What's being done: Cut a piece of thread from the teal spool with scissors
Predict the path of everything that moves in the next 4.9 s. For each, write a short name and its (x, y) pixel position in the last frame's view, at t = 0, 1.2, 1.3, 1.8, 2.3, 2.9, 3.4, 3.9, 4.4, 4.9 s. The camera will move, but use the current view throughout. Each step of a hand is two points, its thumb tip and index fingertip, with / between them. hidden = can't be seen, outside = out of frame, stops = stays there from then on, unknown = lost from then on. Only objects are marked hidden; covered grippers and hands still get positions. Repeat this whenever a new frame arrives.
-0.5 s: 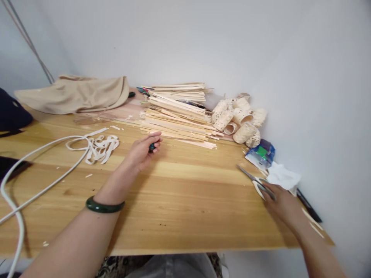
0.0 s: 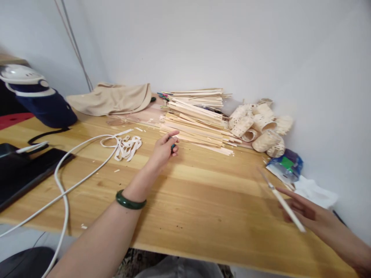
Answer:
teal thread spool: (173, 148) (178, 146) (178, 148) (180, 148) (181, 149) (184, 152) (180, 148) (175, 149) (173, 148) (149, 117)
white and grey scissors: (281, 201) (198, 160) (199, 161) (206, 158) (214, 159) (222, 156) (284, 194) (291, 193) (304, 192) (304, 192)
left hand: (180, 139)/(180, 133) (183, 138)/(182, 131) (183, 139)/(182, 133) (193, 144)/(193, 145) (190, 148)/(193, 150) (192, 151)/(195, 154) (190, 148)/(189, 149) (179, 136)/(184, 139) (181, 138)/(184, 138) (155, 112)/(152, 112)
right hand: (283, 207)/(275, 192) (192, 157)/(189, 162) (192, 159)/(188, 163) (199, 158)/(192, 161) (205, 160)/(197, 163) (212, 157)/(202, 159) (275, 191)/(274, 187) (269, 182)/(263, 178) (186, 155)/(186, 144) (200, 152)/(196, 155)

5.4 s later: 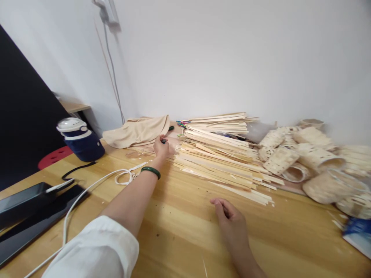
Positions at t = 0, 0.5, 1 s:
teal thread spool: (163, 141) (167, 143) (167, 157)
left hand: (168, 136)/(165, 134) (171, 136)/(167, 132) (210, 182)/(216, 181)

